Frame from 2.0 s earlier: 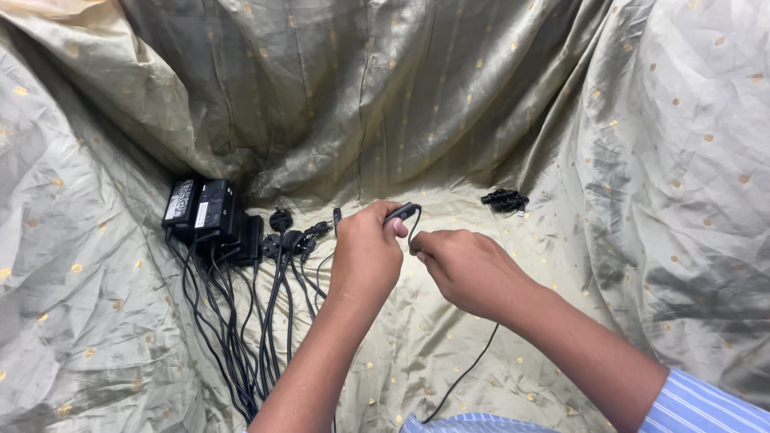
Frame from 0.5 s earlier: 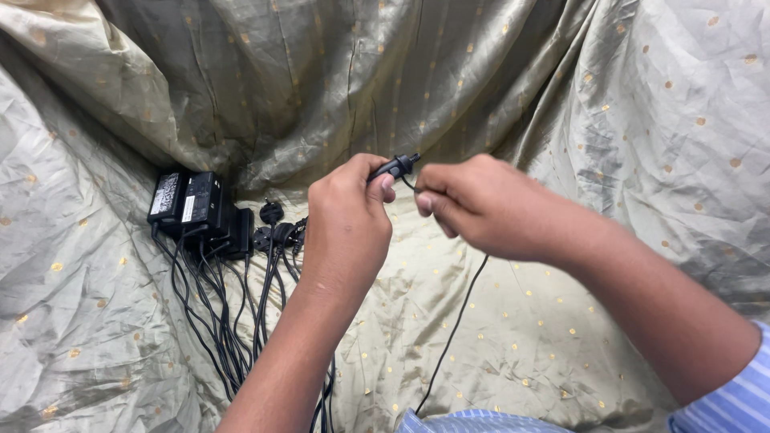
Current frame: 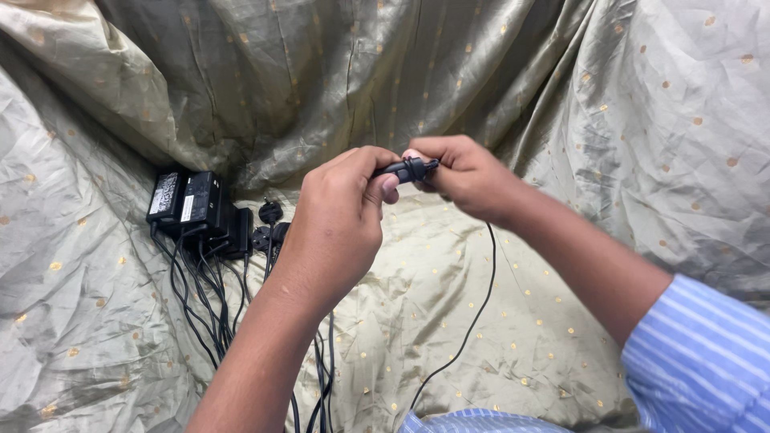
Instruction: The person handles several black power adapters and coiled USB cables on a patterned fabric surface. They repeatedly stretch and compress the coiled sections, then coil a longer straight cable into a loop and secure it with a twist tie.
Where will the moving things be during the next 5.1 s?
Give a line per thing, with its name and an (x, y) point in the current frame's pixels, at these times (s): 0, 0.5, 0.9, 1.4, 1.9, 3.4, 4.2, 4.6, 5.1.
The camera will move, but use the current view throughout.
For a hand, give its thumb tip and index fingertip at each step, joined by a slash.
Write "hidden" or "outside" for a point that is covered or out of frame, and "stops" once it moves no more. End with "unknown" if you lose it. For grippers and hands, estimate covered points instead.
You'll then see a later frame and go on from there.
black USB cable with inline module: (404, 171) (402, 188) (377, 149) (409, 183) (400, 217) (392, 169) (434, 220) (407, 220) (427, 220)
left hand: (390, 174)/(395, 165) (394, 194)/(390, 185) (366, 153)/(364, 148) (400, 190)/(390, 181) (396, 219)/(390, 221) (380, 179)/(379, 170) (417, 227)/(406, 223) (398, 219)/(389, 222) (407, 217)/(407, 219)
right hand: (405, 161)/(413, 184) (406, 152)/(431, 152) (389, 180)/(408, 204) (394, 147)/(415, 166) (420, 223)/(437, 227) (398, 192)/(400, 220) (421, 196)/(422, 207) (422, 255)/(435, 260) (420, 206)/(425, 220)

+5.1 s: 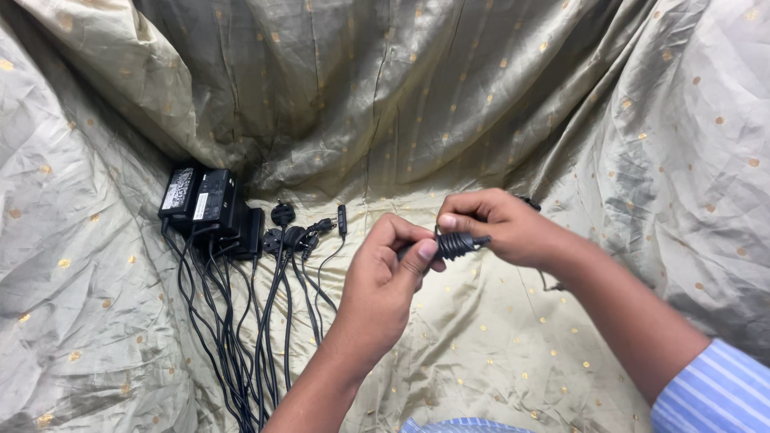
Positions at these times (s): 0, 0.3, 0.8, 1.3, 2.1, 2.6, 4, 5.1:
black USB cable with inline module: (450, 245) (408, 218) (452, 250) (417, 228) (433, 222) (416, 229) (401, 213) (385, 222)
left hand: (432, 243)/(431, 244) (397, 218)/(387, 221) (433, 235)/(429, 247) (397, 232)/(391, 233) (411, 222)/(408, 225) (404, 229)/(391, 237) (381, 218)/(383, 215) (377, 233)/(368, 221)
right hand: (442, 228)/(445, 243) (411, 268)/(431, 282) (431, 216)/(438, 228) (417, 267)/(432, 288) (434, 223)/(440, 234) (418, 273)/(431, 279) (411, 261)/(415, 269) (399, 222)/(418, 265)

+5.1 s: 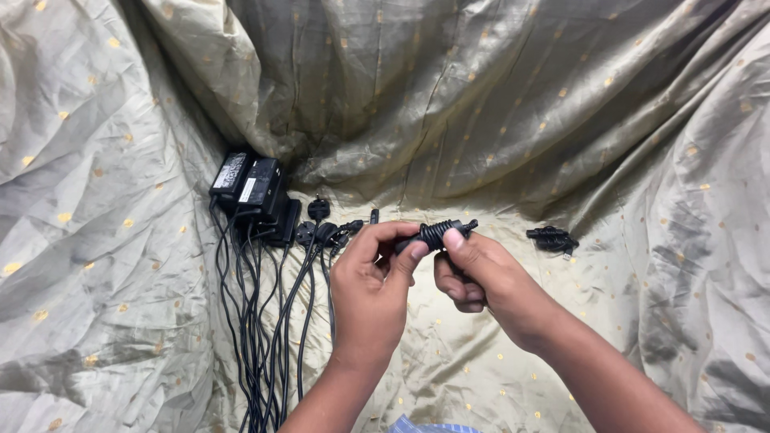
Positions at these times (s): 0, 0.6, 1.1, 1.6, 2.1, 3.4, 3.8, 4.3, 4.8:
black USB cable with inline module: (433, 236) (465, 238) (446, 191) (425, 197) (425, 204) (435, 228) (439, 238) (432, 230) (431, 240)
left hand: (426, 245)/(418, 231) (464, 255)/(467, 231) (445, 171)/(462, 178) (402, 168)/(438, 186) (410, 180)/(439, 184) (419, 204)/(413, 213) (428, 211)/(426, 220) (445, 222)/(430, 201) (449, 232)/(440, 227)
right hand: (446, 238)/(457, 283) (464, 243)/(458, 272) (552, 145)/(504, 149) (472, 167)/(471, 169) (461, 189)/(459, 196) (456, 216)/(462, 226) (459, 226)/(466, 234) (465, 218)/(472, 223) (461, 228)/(467, 235)

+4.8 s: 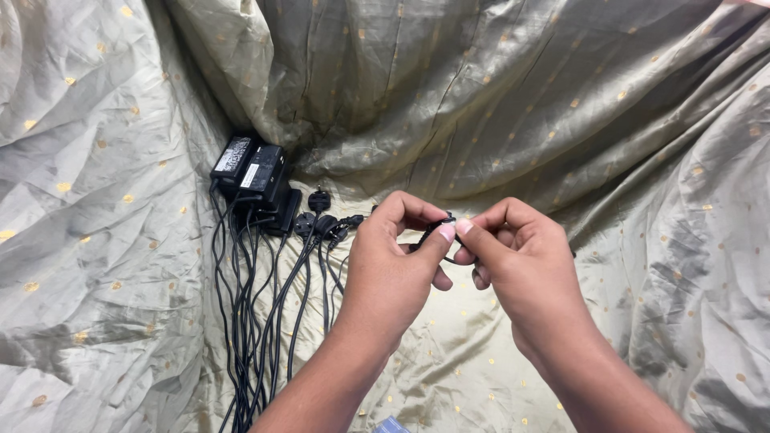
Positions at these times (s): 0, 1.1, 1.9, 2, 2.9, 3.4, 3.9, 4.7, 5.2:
black USB cable with inline module: (431, 237) (419, 249) (412, 263) (411, 265) (442, 267) (428, 283) (413, 281) (410, 253) (476, 310)
left hand: (450, 229)/(441, 225) (446, 224)/(448, 223) (443, 245)/(453, 245) (443, 245)/(453, 247) (438, 247)/(450, 252) (461, 276)/(448, 270) (439, 277)/(436, 273) (424, 246)/(424, 226) (485, 261)/(479, 255)
right hand: (461, 226)/(467, 233) (457, 249)/(458, 247) (445, 250)/(446, 229) (446, 250)/(452, 234) (463, 217)/(449, 240) (463, 226)/(457, 234) (459, 231)/(456, 235) (451, 257)/(438, 261) (477, 298)/(470, 289)

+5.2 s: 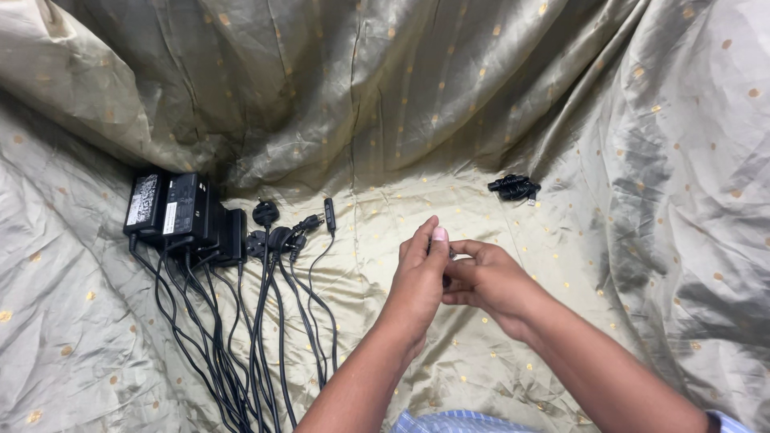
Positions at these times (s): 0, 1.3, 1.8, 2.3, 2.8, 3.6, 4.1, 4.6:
black USB cable with inline module: (446, 277) (520, 209) stops
black USB cable with inline module: (330, 214) (332, 237) (382, 213) (411, 205) (421, 223) (417, 214) (409, 240) (381, 231)
left hand: (439, 228)/(435, 218) (349, 264)/(341, 255) (394, 206)/(380, 177) (418, 211)/(431, 204) (415, 246)/(411, 225) (414, 231)/(419, 218) (394, 252)/(397, 245) (372, 250)/(375, 237)
right hand: (444, 265)/(437, 254) (443, 244)/(450, 252) (405, 222)/(396, 226) (460, 142)/(460, 153) (430, 269)/(430, 271) (434, 228)/(436, 240) (422, 231)/(433, 228) (403, 260)/(415, 264)

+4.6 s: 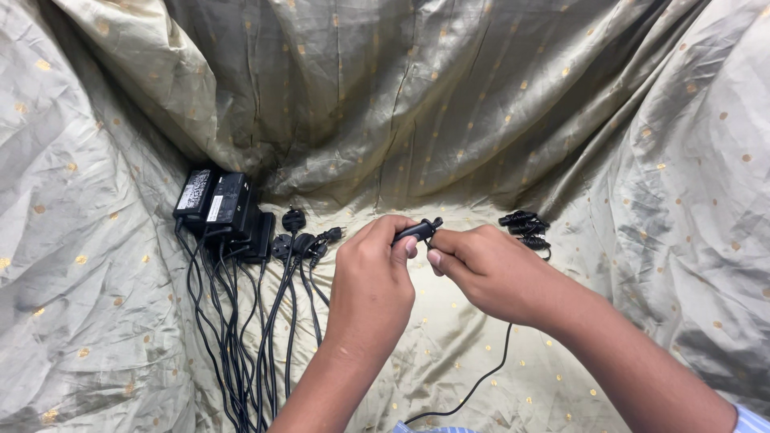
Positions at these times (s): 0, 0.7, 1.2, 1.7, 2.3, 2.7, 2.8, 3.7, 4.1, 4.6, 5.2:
black USB cable with inline module: (414, 232) (415, 203) (431, 223) (372, 179) (409, 189) (439, 263) (470, 270) (461, 285) (453, 245) (460, 284) (479, 310)
left hand: (410, 239)/(413, 230) (410, 210)/(417, 204) (429, 222)/(426, 210) (376, 173)/(377, 165) (404, 184)/(408, 176) (432, 260)/(431, 259) (458, 268)/(454, 265) (445, 285)/(443, 284) (442, 241)/(436, 247) (449, 281)/(440, 282) (480, 309)/(474, 308)
right hand: (431, 254)/(439, 262) (428, 220)/(427, 239) (451, 193)/(462, 196) (409, 241)/(424, 259) (418, 196)/(420, 223) (451, 271)/(464, 275) (468, 236)/(478, 239) (455, 255)/(469, 258) (453, 262)/(450, 281) (457, 332)/(470, 327) (517, 355)/(536, 335)

